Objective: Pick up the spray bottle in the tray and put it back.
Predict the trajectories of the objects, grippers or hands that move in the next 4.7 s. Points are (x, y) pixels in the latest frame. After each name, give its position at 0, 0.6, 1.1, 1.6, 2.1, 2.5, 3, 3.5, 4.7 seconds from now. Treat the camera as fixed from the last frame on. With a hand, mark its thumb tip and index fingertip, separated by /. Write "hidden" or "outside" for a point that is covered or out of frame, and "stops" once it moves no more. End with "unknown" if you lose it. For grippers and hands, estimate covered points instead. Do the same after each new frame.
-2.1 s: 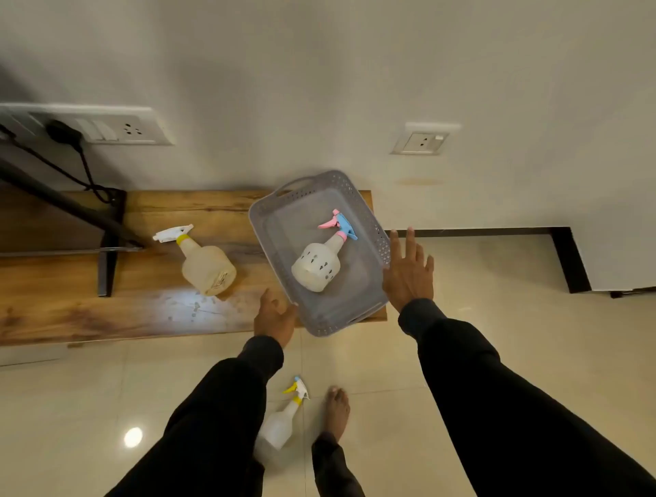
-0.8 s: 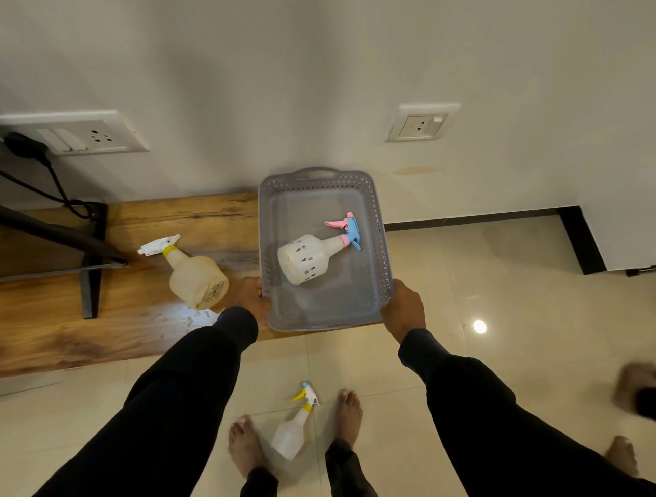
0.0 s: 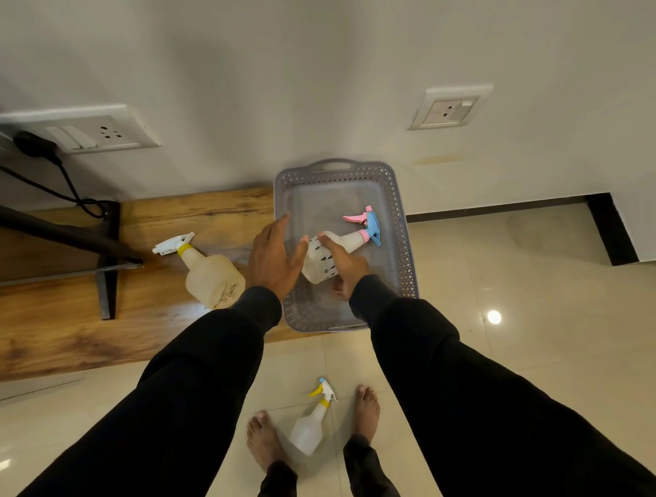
spray bottle with blue and pink head: (334, 249) (335, 251) (342, 250) (360, 178) (366, 194) (362, 198) (360, 204) (358, 212) (370, 193)
left hand: (304, 238)/(284, 215) (338, 209)/(311, 198) (357, 215)/(348, 208) (378, 138)/(365, 127) (382, 149)/(372, 136) (376, 153)/(364, 141) (373, 161)/(364, 152) (377, 175)/(372, 162) (329, 221)/(313, 191)
right hand: (318, 237)/(328, 255) (318, 271)/(344, 254) (331, 278)/(347, 250) (321, 228)/(368, 196) (328, 232)/(380, 196) (337, 233)/(375, 194) (338, 232)/(359, 203) (341, 241)/(351, 211) (351, 217)/(383, 177)

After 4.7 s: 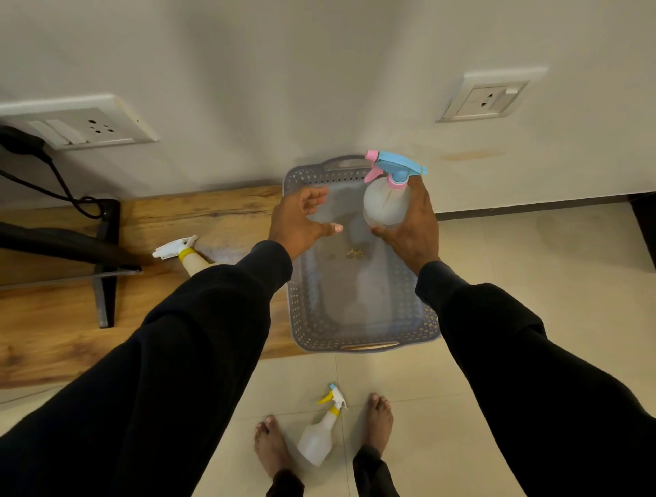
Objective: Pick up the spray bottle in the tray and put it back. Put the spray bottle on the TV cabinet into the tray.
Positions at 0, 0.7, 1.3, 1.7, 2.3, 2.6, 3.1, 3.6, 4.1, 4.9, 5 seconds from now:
yellowish spray bottle with white head: (196, 263) (101, 309) (154, 292) (147, 279) (204, 216) (283, 219) (315, 221) (307, 230) (308, 223) (318, 209) (316, 208)
left hand: (343, 229)/(324, 193) (170, 278)/(166, 272) (190, 248)/(186, 252) (181, 227)/(185, 226) (246, 139)/(240, 122) (303, 147)/(293, 124) (323, 152)/(317, 132) (315, 162)/(313, 146) (315, 169)/(310, 153) (326, 199)/(314, 174) (325, 200)/(314, 176)
right hand: (368, 223)/(406, 176) (174, 309)/(200, 254) (187, 314)/(218, 266) (180, 304)/(219, 248) (234, 259)/(297, 191) (265, 261)/(336, 199) (292, 272)/(335, 202) (300, 291)/(319, 213) (282, 271)/(327, 208) (306, 236)/(334, 190) (306, 233)/(333, 190)

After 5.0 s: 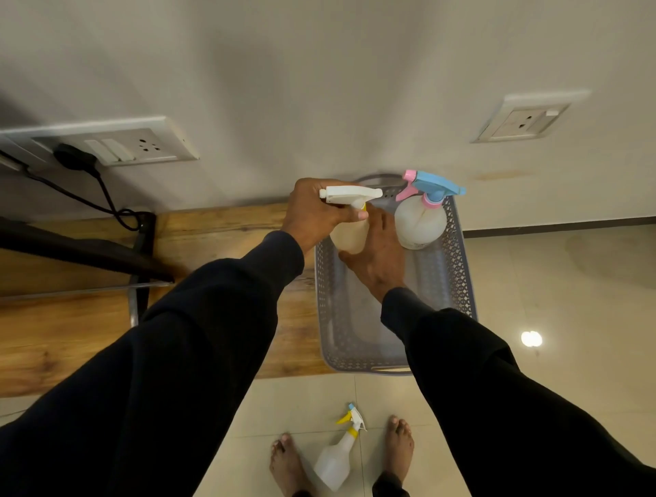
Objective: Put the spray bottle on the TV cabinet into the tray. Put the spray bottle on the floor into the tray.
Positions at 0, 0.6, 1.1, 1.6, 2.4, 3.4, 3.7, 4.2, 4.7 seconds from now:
white spray bottle with yellow trigger and blue nozzle: (337, 456) (337, 456) (337, 456) (337, 456) (344, 449) (337, 456) (332, 467) (347, 378) (354, 293)
left hand: (363, 219)/(351, 195) (365, 214)/(351, 183) (321, 279)/(288, 238) (310, 463)/(290, 425) (350, 440)/(334, 417) (350, 452)/(335, 424) (346, 480)/(328, 428) (359, 387)/(346, 342) (359, 292)/(350, 271)
right hand: (338, 250)/(366, 208) (332, 242)/(370, 200) (351, 282)/(391, 250) (353, 487)/(385, 461) (325, 458)/(354, 462) (311, 485)/(346, 447) (296, 486)/(350, 439) (308, 396)/(375, 347) (330, 313)/(371, 273)

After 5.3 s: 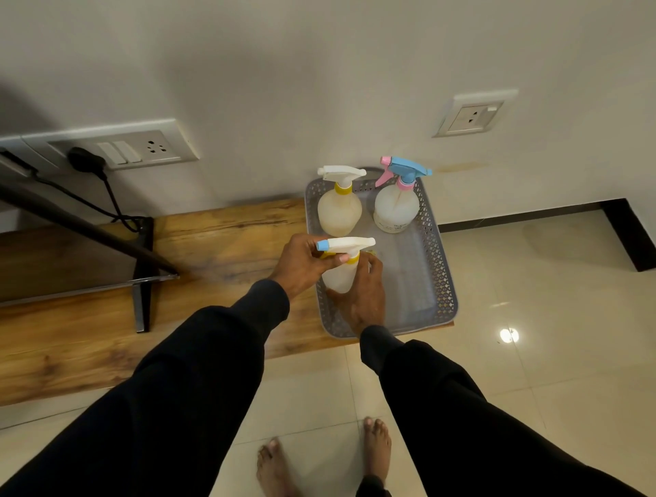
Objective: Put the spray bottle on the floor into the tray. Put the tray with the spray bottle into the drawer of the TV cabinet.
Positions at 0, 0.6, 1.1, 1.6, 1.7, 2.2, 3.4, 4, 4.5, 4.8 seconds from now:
gray plastic tray: (379, 254) (379, 254) (379, 254) (376, 253) (375, 254) (375, 258) (428, 363) (451, 413) (453, 429) (451, 440)
spray bottle with blue and pink head: (398, 200) (398, 200) (398, 200) (398, 200) (398, 200) (396, 203) (449, 288) (471, 343) (472, 362) (467, 374)
yellowish spray bottle with white head: (340, 205) (340, 205) (340, 205) (340, 205) (340, 205) (338, 208) (376, 295) (402, 351) (401, 368) (400, 381)
white spray bottle with yellow trigger and blue nozzle: (340, 270) (340, 274) (344, 270) (344, 270) (344, 270) (346, 274) (397, 402) (425, 453) (428, 471) (426, 482)
left hand: (346, 259)/(339, 245) (340, 273)/(335, 237) (278, 276)/(261, 224) (333, 301)/(296, 280) (333, 303)/(302, 283) (327, 325)/(323, 289) (388, 459)/(371, 415) outside/(390, 466) outside/(393, 490) outside
right hand: (321, 281)/(356, 253) (320, 289)/(358, 257) (372, 266)/(416, 219) (435, 296)/(457, 267) (433, 301)/(445, 276) (438, 295)/(440, 285) (519, 424)/(511, 398) (537, 479)/(524, 442) (536, 494)/(530, 458) outside/(528, 470)

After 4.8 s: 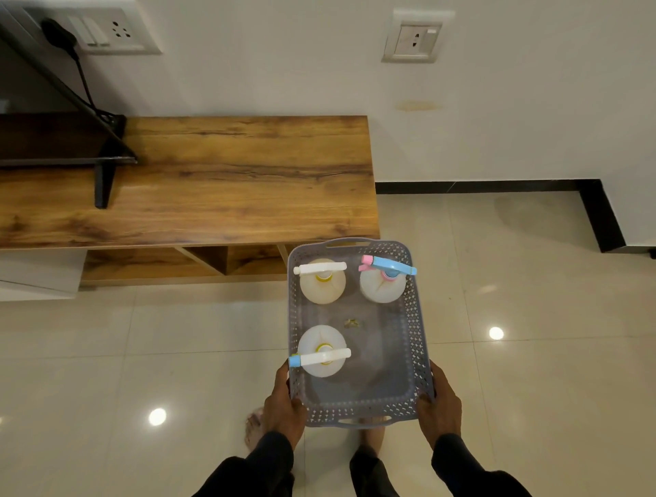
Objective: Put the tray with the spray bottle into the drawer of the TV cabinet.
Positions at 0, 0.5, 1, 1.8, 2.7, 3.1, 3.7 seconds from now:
gray plastic tray: (359, 334) (346, 338) (345, 303) (337, 267) (335, 259) stops
spray bottle with blue and pink head: (383, 280) (365, 291) (361, 263) hidden hidden hidden hidden
yellowish spray bottle with white head: (323, 280) (315, 292) (320, 264) hidden hidden hidden hidden
white spray bottle with yellow trigger and blue nozzle: (322, 351) (315, 352) (320, 311) (314, 260) (313, 250) stops
left hand: (299, 398)/(291, 367) (295, 394)/(290, 367) (303, 344)/(300, 321) (301, 286)/(301, 273) (303, 271)/(299, 267) stops
right hand: (417, 390)/(421, 364) (399, 392)/(398, 361) (388, 340)/(387, 318) (374, 282)/(374, 269) (363, 262)/(369, 253) (362, 261)/(368, 254) (359, 266)/(367, 253)

